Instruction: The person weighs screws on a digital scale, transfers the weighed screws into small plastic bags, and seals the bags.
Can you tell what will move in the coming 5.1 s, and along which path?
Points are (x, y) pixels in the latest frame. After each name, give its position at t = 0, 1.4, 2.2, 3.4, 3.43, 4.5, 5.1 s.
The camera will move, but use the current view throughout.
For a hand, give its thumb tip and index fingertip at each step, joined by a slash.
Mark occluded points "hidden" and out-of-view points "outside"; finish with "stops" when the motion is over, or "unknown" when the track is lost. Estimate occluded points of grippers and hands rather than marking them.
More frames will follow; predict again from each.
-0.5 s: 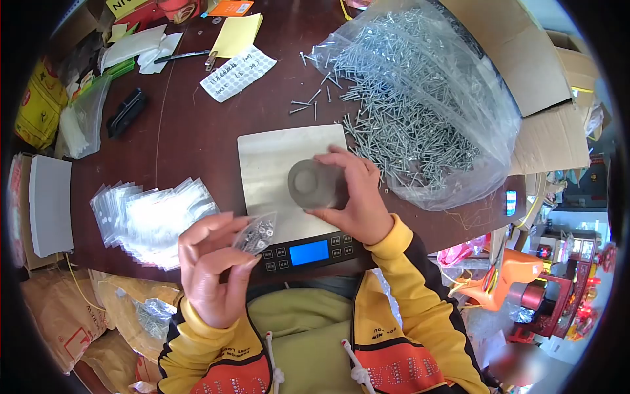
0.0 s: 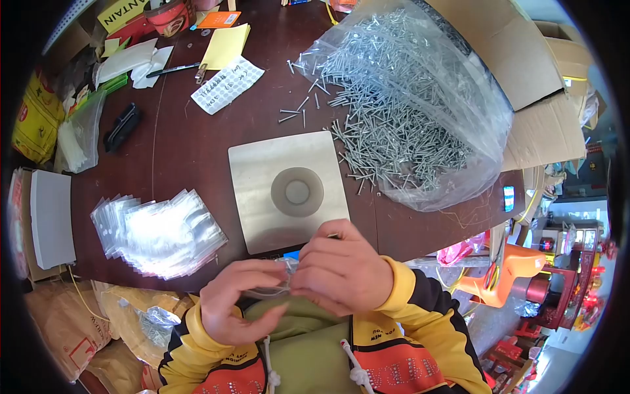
small empty clear zip bag: hidden hidden (203, 226) (208, 280) (209, 280) (219, 277) (289, 325)
handful of silver screws: hidden (389, 152) (383, 141) (294, 192) stops
left hand: (278, 304)/(275, 284) (193, 289)/(190, 279) (202, 247)/(205, 240) (202, 266)/(195, 269) (204, 266)/(197, 269) (221, 272)/(209, 272) (293, 332)/(283, 322)
right hand: (297, 287)/(301, 281) (379, 166)/(383, 139) (382, 148)/(376, 133) (388, 155)/(387, 145) (381, 159)/(380, 149) (356, 171)/(363, 164) (296, 321)/(301, 310)

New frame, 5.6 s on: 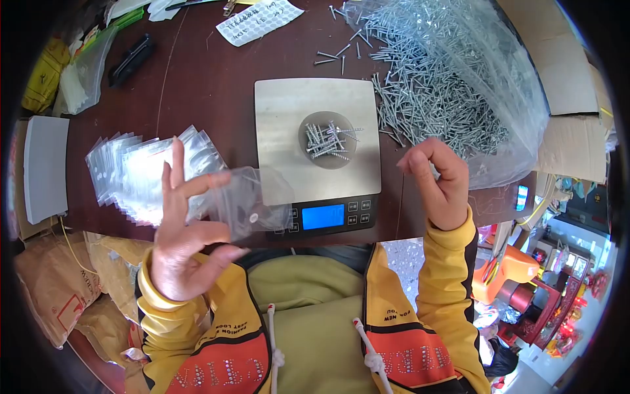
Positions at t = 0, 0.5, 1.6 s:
small empty clear zip bag: (251, 202) (232, 227) (241, 223)
left hand: (237, 246)/(217, 246) (240, 246)/(234, 248) (249, 245)/(245, 246)
right hand: (409, 155)/(405, 164) (401, 137)/(408, 128) (409, 141)/(416, 141)

